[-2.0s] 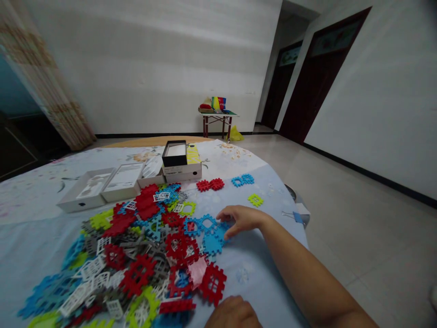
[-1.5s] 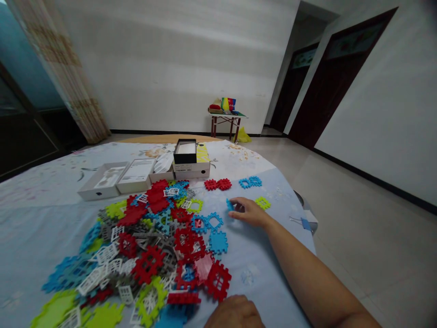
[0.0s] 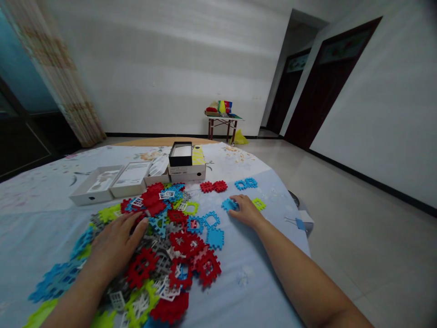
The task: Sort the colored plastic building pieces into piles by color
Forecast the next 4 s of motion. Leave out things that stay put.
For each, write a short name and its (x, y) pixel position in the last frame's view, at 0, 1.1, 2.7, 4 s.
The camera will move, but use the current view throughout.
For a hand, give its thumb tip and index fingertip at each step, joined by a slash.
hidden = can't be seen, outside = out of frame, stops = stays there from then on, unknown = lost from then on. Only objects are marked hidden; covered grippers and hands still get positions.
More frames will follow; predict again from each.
solid blue tile: (229, 205) (241, 185) stops
left hand: (146, 222)/(143, 216) (138, 222)/(139, 219) (144, 195)/(137, 198) (217, 234)/(214, 216)
right hand: (231, 211)/(230, 198) (221, 208)/(219, 202) (234, 204)/(231, 202) (222, 218)/(218, 213)

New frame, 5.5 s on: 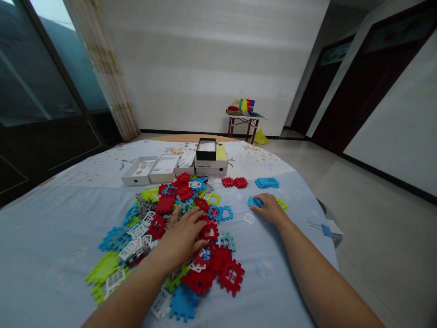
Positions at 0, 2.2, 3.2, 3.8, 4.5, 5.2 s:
solid blue square tile: (255, 202) (272, 180) stops
lime green frame tile: (213, 199) (218, 196) (247, 199) (290, 196) stops
blue tile with arched opening: (225, 213) (225, 213) (225, 213) (225, 213) (225, 213) (228, 202)
blue square frame tile: (214, 213) (214, 213) (214, 213) (214, 213) (214, 213) (222, 200)
left hand: (206, 241)/(210, 226) (122, 203)/(126, 206) (139, 200)/(137, 200) (160, 205)/(159, 202) (169, 208)/(169, 201) (171, 210)/(172, 203)
right hand: (252, 207)/(253, 199) (215, 200)/(218, 195) (246, 205)/(248, 196) (289, 199)/(295, 195) (243, 210)/(241, 203) (233, 201)/(231, 204)

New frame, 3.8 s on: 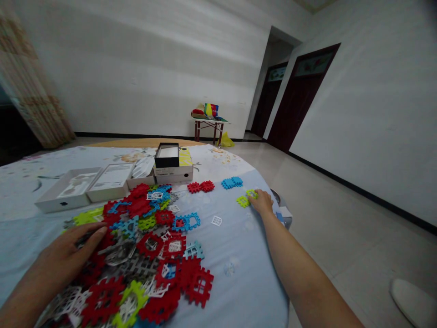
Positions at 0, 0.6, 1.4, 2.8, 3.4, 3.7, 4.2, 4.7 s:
blue tile with arched opening: (193, 220) (193, 220) (194, 210) (228, 183) stops
blue square frame tile: (180, 223) (180, 223) (188, 210) (195, 214) stops
small white window insert: hidden hidden hidden (173, 208) (173, 208) (174, 207) (215, 219) (216, 218)
left hand: (104, 231)/(104, 227) (119, 233)/(119, 224) (121, 235)/(123, 225) (120, 236)/(122, 225) (101, 233)/(103, 225) (100, 233)/(102, 227) (100, 232)/(101, 227) (145, 197)/(146, 194)
right hand: (251, 197)/(256, 192) (210, 216)/(208, 209) (199, 208)/(198, 211) (227, 183)/(232, 176) (183, 216)/(176, 209) (179, 209)/(176, 209) (220, 208)/(216, 203) (221, 209)/(217, 209)

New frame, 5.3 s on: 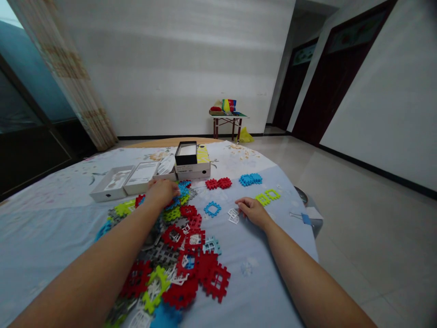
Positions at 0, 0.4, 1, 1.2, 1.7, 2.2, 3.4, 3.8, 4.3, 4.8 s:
white lattice window insert: (174, 190) (173, 196) (172, 197) (172, 196) (173, 195) (233, 214) stops
small red toothed tile: (188, 211) (188, 211) (188, 211) (188, 211) (188, 211) (188, 211) (200, 201) (199, 202) (203, 199) (214, 182)
left hand: (179, 192)/(178, 193) (226, 207)/(221, 215) (171, 193)/(170, 192) (172, 199)/(171, 196) (174, 194)/(174, 195) (227, 211)/(222, 204) (198, 196)/(197, 199) (194, 207)/(203, 201) (201, 206)/(203, 193) (214, 185)/(211, 176)

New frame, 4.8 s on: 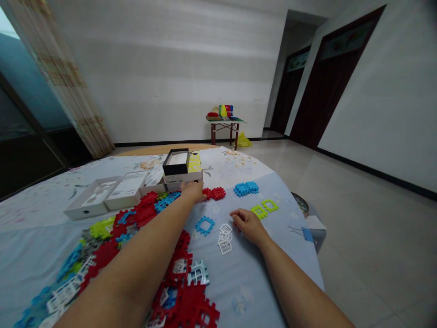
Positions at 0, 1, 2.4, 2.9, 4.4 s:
red four-pane window tile: (205, 318) (205, 318) (228, 209) (234, 215) (216, 195)
red square frame tile: (180, 266) (180, 266) (180, 266) (180, 266) (182, 252)
left hand: (206, 197)/(204, 187) (140, 261)/(146, 244) (138, 260)/(146, 243) stops
right hand: (234, 217)/(230, 217) (198, 319)/(187, 266) (230, 210)/(226, 206) (233, 225)/(232, 211) (189, 259)/(187, 244)

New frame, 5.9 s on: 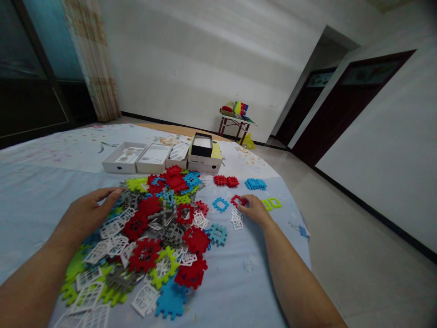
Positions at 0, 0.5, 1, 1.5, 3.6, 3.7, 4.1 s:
blue square frame tile: (220, 205) (220, 205) (220, 205) (220, 204) (253, 183) stops
red square frame tile: (238, 201) (239, 187) (224, 179) (232, 181) stops
left hand: (122, 195)/(122, 192) (106, 196)/(111, 197) (110, 196)/(113, 197) (111, 197)/(114, 197) unknown
right hand: (239, 206)/(239, 200) (235, 192)/(239, 184) (221, 177)/(227, 174) (221, 209)/(223, 203) (255, 182)/(257, 179) (251, 184)/(251, 181) (220, 227)/(219, 217)

